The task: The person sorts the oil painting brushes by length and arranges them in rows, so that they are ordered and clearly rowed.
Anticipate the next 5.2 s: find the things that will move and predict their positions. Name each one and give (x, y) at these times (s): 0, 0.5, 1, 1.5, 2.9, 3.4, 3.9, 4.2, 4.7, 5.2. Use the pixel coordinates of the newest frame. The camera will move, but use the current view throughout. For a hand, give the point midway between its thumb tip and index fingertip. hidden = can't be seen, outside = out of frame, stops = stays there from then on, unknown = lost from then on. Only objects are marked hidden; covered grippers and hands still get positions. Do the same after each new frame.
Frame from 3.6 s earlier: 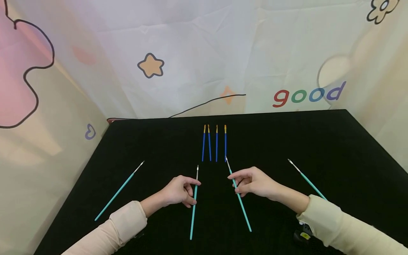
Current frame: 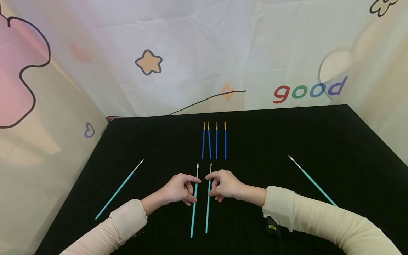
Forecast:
left hand: (202, 186) (202, 183) (198, 181) (188, 174) (159, 167) (151, 168) (144, 169) (141, 170) (138, 170) (135, 172)
right hand: (209, 182) (217, 179) (227, 174) (242, 169) (284, 160) (289, 163) (297, 165) (300, 168) (300, 170) (300, 172)

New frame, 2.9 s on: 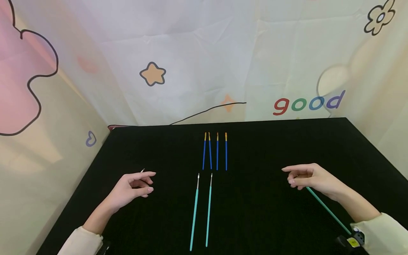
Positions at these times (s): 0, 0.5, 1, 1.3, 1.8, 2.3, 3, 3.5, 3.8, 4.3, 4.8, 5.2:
left hand: (160, 178) (151, 178) (144, 178) (141, 180) (138, 180) (135, 182) (139, 185) (138, 185) (136, 183) (135, 182) (133, 182) (132, 183)
right hand: (284, 172) (290, 175) (297, 178) (301, 180) (301, 183) (301, 185) (301, 184) (301, 184) (301, 183) (300, 184) stops

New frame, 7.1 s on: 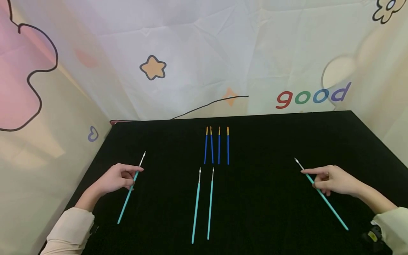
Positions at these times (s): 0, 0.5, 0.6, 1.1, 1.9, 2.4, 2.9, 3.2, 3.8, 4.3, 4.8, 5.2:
long teal paintbrush: (132, 187) (139, 184) (141, 184) (148, 183) (162, 182) (171, 181) (178, 183) (183, 184) (189, 187) (195, 190) (201, 194) (206, 195)
long teal paintbrush: (321, 193) (318, 192) (318, 192) (315, 188) (312, 187) (311, 186) (309, 186) (309, 185) stops
left hand: (145, 173) (152, 170) (153, 170) (159, 168) (172, 167) (179, 166) (187, 168) (191, 169) (197, 171) (202, 174) (207, 177) (212, 179)
right hand: (303, 175) (304, 172) (302, 172) (300, 169) (297, 168) (297, 166) (295, 166) stops

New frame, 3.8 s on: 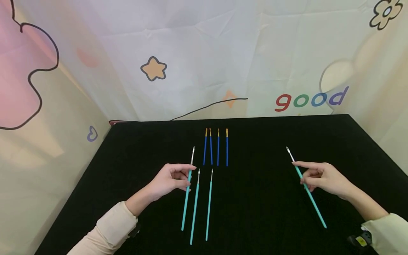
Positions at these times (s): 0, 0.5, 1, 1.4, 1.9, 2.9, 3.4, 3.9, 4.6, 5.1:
long teal paintbrush: (188, 188) (193, 191) (199, 195) (204, 197) (209, 200) (216, 205) stops
long teal paintbrush: (306, 187) (305, 187) (305, 188) (304, 188) (303, 188) (297, 187) (289, 190) (281, 191) (272, 192) (266, 194)
left hand: (196, 172) (201, 175) (206, 179) (210, 181) (215, 183) (221, 189) stops
right hand: (293, 168) (292, 168) (291, 168) (291, 169) (290, 168) (286, 166) (277, 169) (271, 171) (263, 172) (258, 173)

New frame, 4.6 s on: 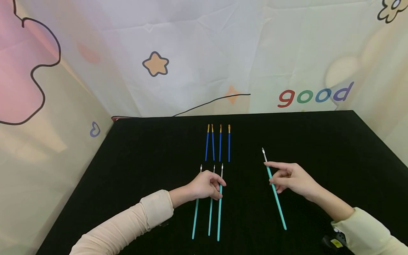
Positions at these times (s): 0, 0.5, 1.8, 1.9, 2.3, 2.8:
long teal paintbrush: (274, 188) (269, 190) (253, 196) (251, 197) (247, 200) (241, 203)
right hand: (265, 168) (260, 169) (246, 175) (245, 176) (241, 179) (235, 182)

